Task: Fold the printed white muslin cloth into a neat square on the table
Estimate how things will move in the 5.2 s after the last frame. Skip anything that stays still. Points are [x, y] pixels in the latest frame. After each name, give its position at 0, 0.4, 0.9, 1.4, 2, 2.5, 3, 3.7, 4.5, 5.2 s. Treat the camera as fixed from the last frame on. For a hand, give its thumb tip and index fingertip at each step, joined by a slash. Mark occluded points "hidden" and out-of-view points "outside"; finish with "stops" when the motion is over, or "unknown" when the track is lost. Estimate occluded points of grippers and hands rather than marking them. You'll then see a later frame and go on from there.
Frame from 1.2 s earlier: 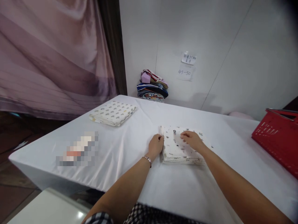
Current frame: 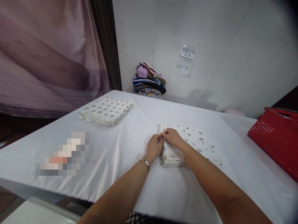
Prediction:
left hand: [162, 139]/[163, 138] [162, 139]/[165, 138] [162, 131]/[163, 131] [162, 127]/[162, 129] stops
right hand: [162, 134]/[164, 137] [165, 135]/[165, 138] [166, 133]/[165, 135] [165, 132]/[165, 136] [172, 125]/[171, 122] [169, 128]/[169, 125] [175, 127]/[175, 123] [197, 126]/[198, 131] [197, 127]/[200, 132] [166, 129]/[163, 125]

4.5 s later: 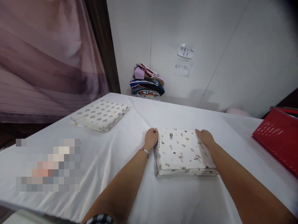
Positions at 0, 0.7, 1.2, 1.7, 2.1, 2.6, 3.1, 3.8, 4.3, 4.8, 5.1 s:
left hand: [157, 132]/[157, 135] [158, 131]/[157, 135] [157, 131]/[157, 134] [156, 131]/[157, 135] [156, 131]/[157, 135] [158, 130]/[157, 135] [159, 130]/[158, 133] [163, 145]/[155, 136] [167, 160]/[159, 147] [169, 165]/[167, 160] [185, 171]/[184, 163]
right hand: [197, 130]/[200, 135] [163, 133]/[160, 129] [161, 135]/[158, 129] [156, 158]/[156, 145] [157, 178]/[155, 160] [160, 181]/[154, 168] [158, 183]/[153, 168] [221, 164]/[217, 155] [214, 160]/[219, 165] [215, 163]/[219, 169] [221, 160]/[218, 160]

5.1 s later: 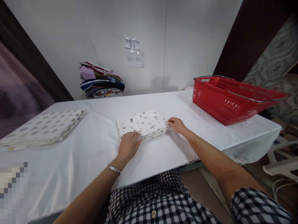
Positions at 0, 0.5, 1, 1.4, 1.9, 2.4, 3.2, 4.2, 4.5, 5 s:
left hand: [141, 139]/[142, 135] [147, 134]/[148, 136] [146, 134]/[146, 137] [149, 134]/[148, 136] [148, 133]/[148, 134] [147, 135]/[148, 137] [138, 141]/[140, 139] [131, 145]/[133, 141] stops
right hand: [168, 123]/[167, 124] [165, 128]/[163, 130] [165, 129]/[165, 131] [166, 128]/[164, 129] [166, 129]/[165, 130] [167, 129]/[164, 130] [170, 130]/[167, 129] stops

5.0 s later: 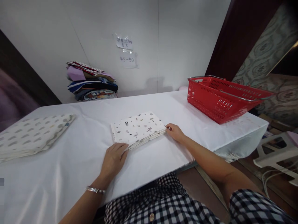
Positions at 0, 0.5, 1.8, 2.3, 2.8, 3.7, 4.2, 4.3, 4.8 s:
left hand: [127, 150]/[129, 146] [127, 151]/[129, 147] [119, 156]/[119, 160] [119, 156]/[120, 159] [119, 157]/[120, 159] [119, 156]/[119, 160] [119, 156]/[119, 155] stops
right hand: [167, 130]/[165, 128] [168, 130]/[165, 129] [124, 151]/[122, 152] stops

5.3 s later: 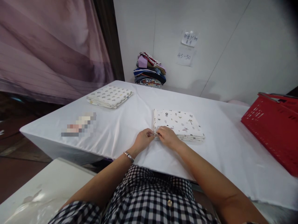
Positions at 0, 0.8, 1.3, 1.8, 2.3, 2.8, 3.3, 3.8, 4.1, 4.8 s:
white muslin cloth with tropical print: [177, 124] [178, 124] [178, 124] [177, 124] [177, 124] [177, 124] [177, 123] [175, 124] [176, 128] [174, 130]
left hand: [154, 136]/[154, 136] [154, 138]/[153, 139] [154, 137]/[153, 139] [153, 137]/[153, 141] [153, 137]/[152, 141] [156, 133]/[160, 133] [157, 132]/[159, 127] [157, 136]/[159, 133] [155, 137]/[158, 134] [167, 123]/[163, 114]
right hand: [158, 135]/[158, 137] [158, 134]/[158, 136] [158, 135]/[158, 136] [158, 137]/[156, 135] [157, 136]/[155, 134] [160, 138]/[157, 134] [216, 136]/[212, 136] [197, 133]/[202, 138] [199, 139]/[201, 141] [184, 124]/[187, 118]

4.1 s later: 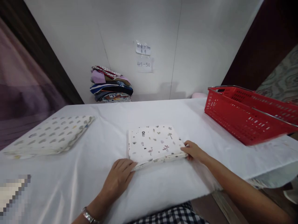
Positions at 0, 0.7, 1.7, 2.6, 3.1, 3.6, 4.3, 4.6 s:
white muslin cloth with tropical print: [155, 145] [153, 146] [153, 146] [156, 146] [157, 143] [156, 109] [152, 145] [152, 146]
left hand: [133, 170]/[136, 163] [144, 142]/[137, 134] [134, 138]/[128, 132] [135, 138]/[131, 133] [133, 133]/[133, 131] [124, 123]/[124, 112] [122, 170]/[131, 159] [134, 147]/[135, 140]
right hand: [179, 146]/[181, 147] [161, 136]/[163, 128] [163, 132]/[162, 126] [167, 126]/[164, 126] [169, 125]/[169, 119] [175, 111]/[177, 100] [183, 154]/[174, 149] [173, 146]/[167, 143]

